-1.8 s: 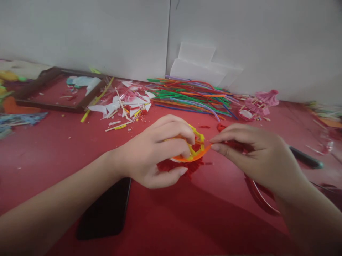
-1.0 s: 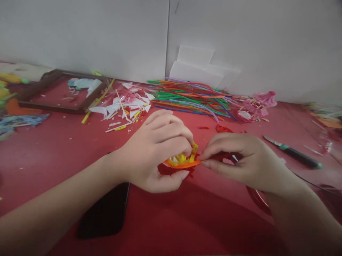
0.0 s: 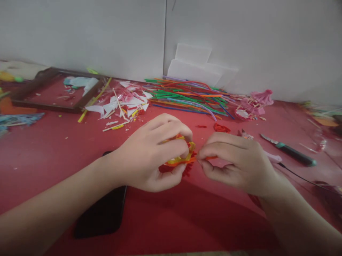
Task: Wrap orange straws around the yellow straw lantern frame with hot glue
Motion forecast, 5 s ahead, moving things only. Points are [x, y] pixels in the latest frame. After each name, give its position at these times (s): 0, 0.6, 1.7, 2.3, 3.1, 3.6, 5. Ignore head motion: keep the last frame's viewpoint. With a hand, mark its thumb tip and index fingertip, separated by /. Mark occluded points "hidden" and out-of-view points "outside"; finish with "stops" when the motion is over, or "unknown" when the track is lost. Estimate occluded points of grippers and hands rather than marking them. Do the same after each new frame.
yellow straw lantern frame: [181, 154] [181, 152] [183, 143] [184, 141] [185, 136] [185, 136] [185, 132]
orange straw: [196, 159] [194, 159] [189, 157] [187, 156] [196, 152] [195, 149] [196, 149]
left hand: [179, 160]/[184, 161] [181, 161]/[187, 161] [183, 158]/[184, 155] [178, 155]/[180, 152] [181, 149]/[184, 147] [182, 149]/[185, 148] [178, 142]/[183, 140]
right hand: [205, 157]/[200, 166] [201, 156]/[196, 160] [196, 156]/[191, 157] [193, 156]/[189, 155] [202, 153]/[198, 156] [201, 150]/[198, 154] [201, 151]/[200, 153]

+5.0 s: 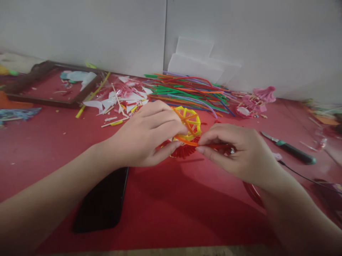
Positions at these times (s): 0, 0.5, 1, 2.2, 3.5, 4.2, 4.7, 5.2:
orange straw: [196, 145] [197, 146] [197, 141] [210, 145] [209, 163] [225, 183] [222, 184] [223, 189]
pink hot glue gun: [275, 155] [275, 155] [275, 155] [275, 155] [275, 155] [275, 155] [280, 137] [241, 170]
left hand: [178, 138]/[184, 136] [175, 139]/[184, 136] [182, 143]/[186, 139] [183, 141]/[183, 144] stops
right hand: [201, 147]/[200, 149] [203, 148]/[202, 151] [200, 144]/[201, 147] [200, 145]/[200, 150] [202, 158]/[200, 168] [265, 143]/[262, 141] [263, 139]/[266, 139] [227, 164]/[223, 157]

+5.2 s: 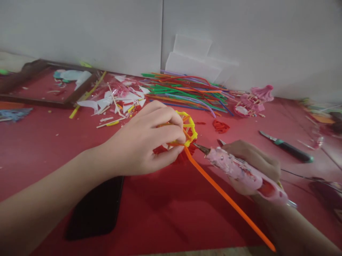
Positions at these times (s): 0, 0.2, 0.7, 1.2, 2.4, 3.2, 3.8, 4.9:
pink hot glue gun: [242, 173] [238, 175] [236, 177] [235, 178] [237, 177] [239, 173] [243, 170] [249, 157]
right hand: [226, 165]/[221, 157] [226, 167]/[220, 161] [227, 170]/[222, 163] [227, 168]/[223, 164] [227, 166]/[227, 167] [225, 162]/[229, 164] [231, 163]/[232, 163] [233, 153]/[237, 152]

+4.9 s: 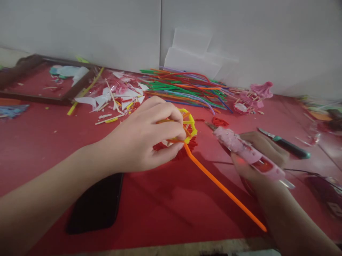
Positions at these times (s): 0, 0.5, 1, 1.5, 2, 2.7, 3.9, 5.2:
orange straw: [217, 183] [218, 183] [219, 183] [202, 152] [201, 140] [198, 142] [189, 149] [191, 147]
pink hot glue gun: [247, 152] [263, 136] [253, 142] stops
left hand: [181, 139]/[177, 145] [179, 141]/[178, 146] [181, 140]/[179, 145] [183, 141]/[180, 147] [183, 142]/[180, 146] [179, 144]/[182, 150] [183, 149]/[183, 144] [185, 148]/[184, 147]
right hand: [232, 149]/[235, 147] [265, 142]/[263, 142] [238, 142]/[231, 138] [212, 154]/[207, 155] [213, 138]/[205, 141] [203, 137]/[199, 126] [201, 144]/[190, 144] [202, 146]/[190, 148]

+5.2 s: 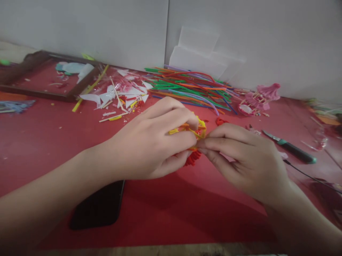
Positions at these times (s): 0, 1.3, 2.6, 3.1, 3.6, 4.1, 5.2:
orange straw: [196, 148] [198, 149] [202, 150] [201, 150] [195, 150] [202, 149] [212, 150]
left hand: [190, 149]/[189, 148] [183, 148]/[182, 150] [183, 146]/[179, 148] [183, 147]/[180, 149] [186, 150]/[190, 146] [187, 148]/[185, 146] [187, 147]/[192, 147]
right hand: [207, 147]/[195, 148] [205, 148]/[202, 151] [201, 155]/[205, 152] [205, 151]/[205, 154] [203, 147]/[195, 150] [202, 152]/[193, 148] [205, 150]/[206, 155]

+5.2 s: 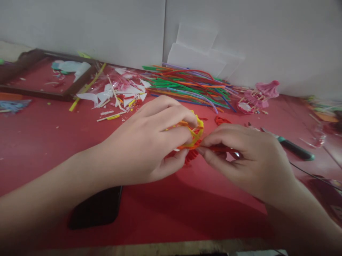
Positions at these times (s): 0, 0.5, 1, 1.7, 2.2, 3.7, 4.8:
yellow straw lantern frame: [190, 132] [187, 129] [187, 126] [188, 125] [189, 133] [187, 129] [186, 125]
orange straw: [211, 149] [199, 146] [189, 146] [189, 145] [188, 146] [214, 155] [206, 187]
left hand: [185, 146]/[190, 145] [176, 141]/[185, 140] [182, 143]/[184, 142] [182, 141]/[180, 145] [182, 143]/[190, 139] [185, 141]/[182, 146] [185, 139]/[177, 146]
right hand: [204, 148]/[204, 154] [205, 147]/[205, 153] [197, 148]/[189, 145] [197, 147]/[189, 148] [197, 147]/[188, 146] [206, 150]/[204, 156] [268, 143]/[264, 136]

